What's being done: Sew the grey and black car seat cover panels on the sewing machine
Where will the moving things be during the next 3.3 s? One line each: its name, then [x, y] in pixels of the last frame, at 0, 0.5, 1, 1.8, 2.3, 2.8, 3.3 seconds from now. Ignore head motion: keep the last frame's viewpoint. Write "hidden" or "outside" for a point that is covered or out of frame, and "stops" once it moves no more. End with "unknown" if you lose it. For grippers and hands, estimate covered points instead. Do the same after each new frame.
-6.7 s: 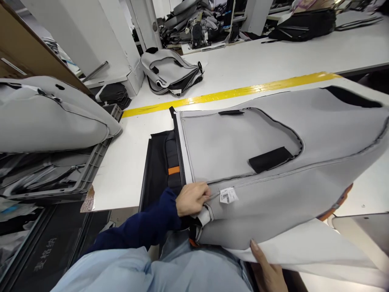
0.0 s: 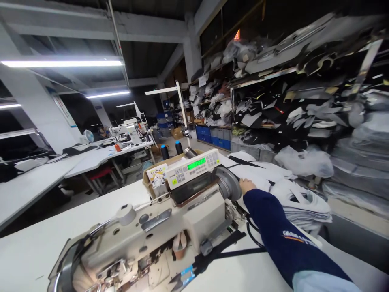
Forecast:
long grey and black fabric panel: [261, 172] [210, 235] hidden hidden hidden hidden hidden

